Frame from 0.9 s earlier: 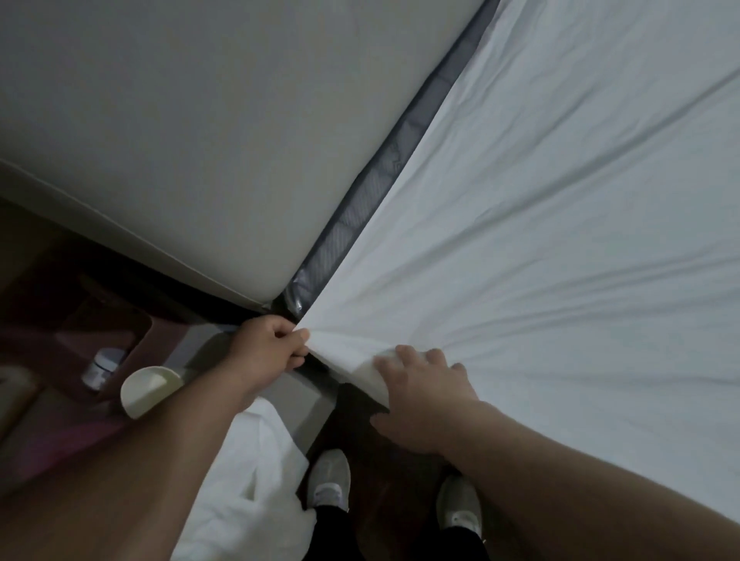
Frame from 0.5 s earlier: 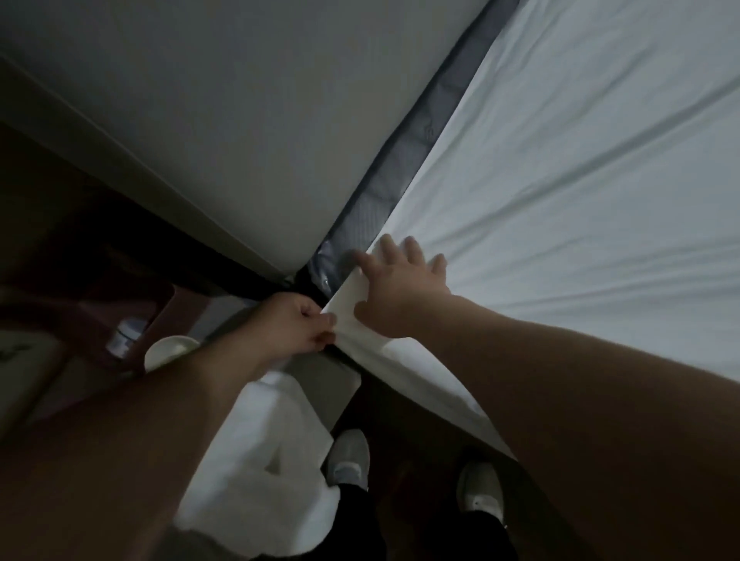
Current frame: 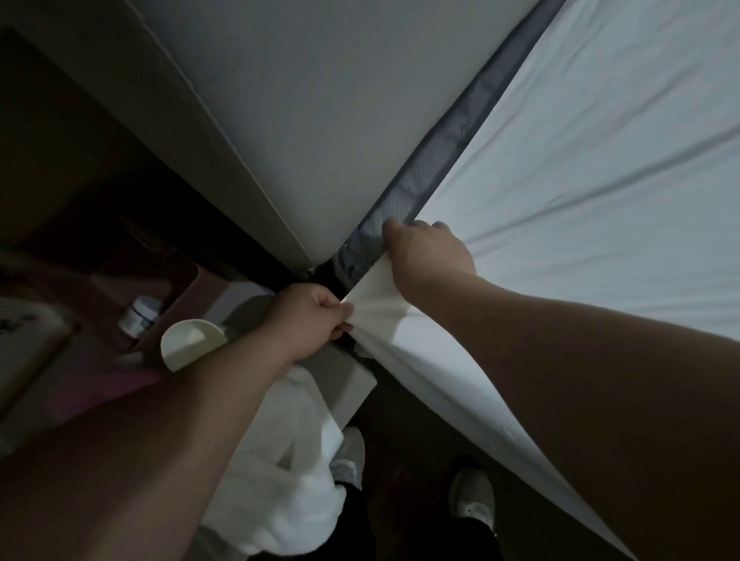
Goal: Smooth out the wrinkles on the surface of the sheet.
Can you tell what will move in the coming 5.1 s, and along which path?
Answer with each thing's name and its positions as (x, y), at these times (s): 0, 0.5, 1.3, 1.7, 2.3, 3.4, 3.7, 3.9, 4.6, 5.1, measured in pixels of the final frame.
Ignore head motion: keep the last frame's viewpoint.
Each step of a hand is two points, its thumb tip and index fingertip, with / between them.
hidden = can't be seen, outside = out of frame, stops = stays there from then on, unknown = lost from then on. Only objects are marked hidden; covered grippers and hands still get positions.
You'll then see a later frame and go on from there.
white bed sheet: (607, 197) (592, 201) (575, 211) (584, 221) (641, 246) outside outside outside outside (739, 57)
left hand: (349, 306)/(346, 321) (308, 290)/(306, 300) (341, 270)/(344, 282) (316, 266)/(322, 269) (465, 265)/(440, 218) (513, 167)/(482, 126) (621, 80)/(600, 46) (620, 57)/(609, 24) (617, 24)/outside outside
right hand: (415, 249)/(398, 243) (354, 267)/(349, 247) (357, 280)/(376, 240) (419, 271)/(444, 230) (553, 318)/(573, 290) (619, 190)/(617, 175) (682, 107)/(680, 99) (660, 65)/(655, 70) (647, 87)/(677, 69) (633, 96)/(662, 79)

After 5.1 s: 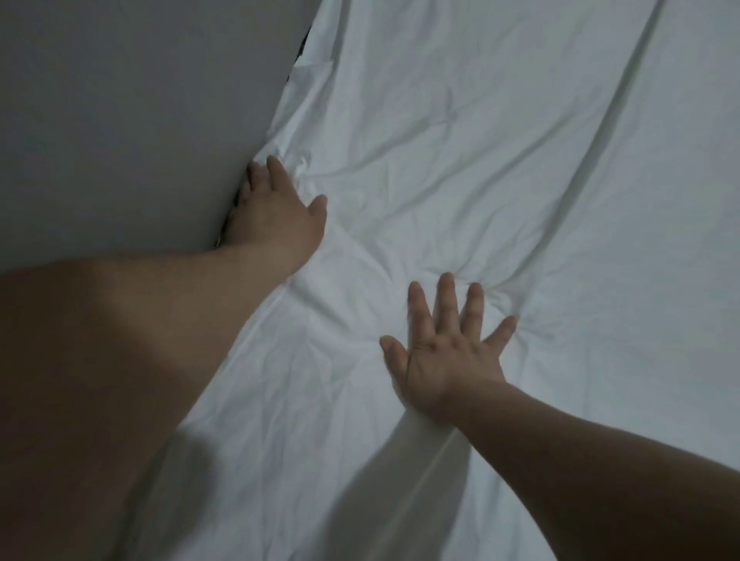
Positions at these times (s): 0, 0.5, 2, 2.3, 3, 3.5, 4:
white bed sheet: (486, 243) (522, 276) outside outside outside outside outside
left hand: (327, 199)/(269, 159) (335, 237)/(288, 200) outside outside outside outside outside
right hand: (387, 331)/(419, 280) (388, 340)/(411, 282) outside outside outside outside outside

